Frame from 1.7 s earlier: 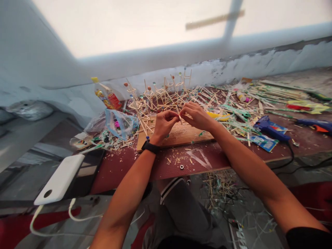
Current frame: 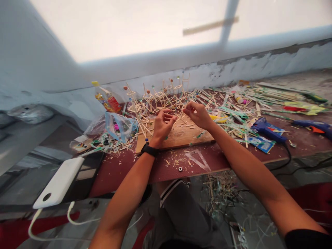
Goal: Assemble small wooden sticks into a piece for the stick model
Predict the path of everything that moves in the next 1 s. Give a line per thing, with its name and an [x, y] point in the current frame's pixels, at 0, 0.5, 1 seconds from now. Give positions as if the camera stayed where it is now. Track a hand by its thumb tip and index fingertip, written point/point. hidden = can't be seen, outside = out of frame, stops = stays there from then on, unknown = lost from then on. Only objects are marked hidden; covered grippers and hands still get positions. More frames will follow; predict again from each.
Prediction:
small wooden stick piece: [182, 114] [179, 120] [178, 123]
left hand: [177, 117]/[172, 112] [181, 124]/[181, 124] [179, 128]/[179, 130]
right hand: [183, 110]/[189, 113] [177, 116]/[183, 118] [175, 122]/[181, 124]

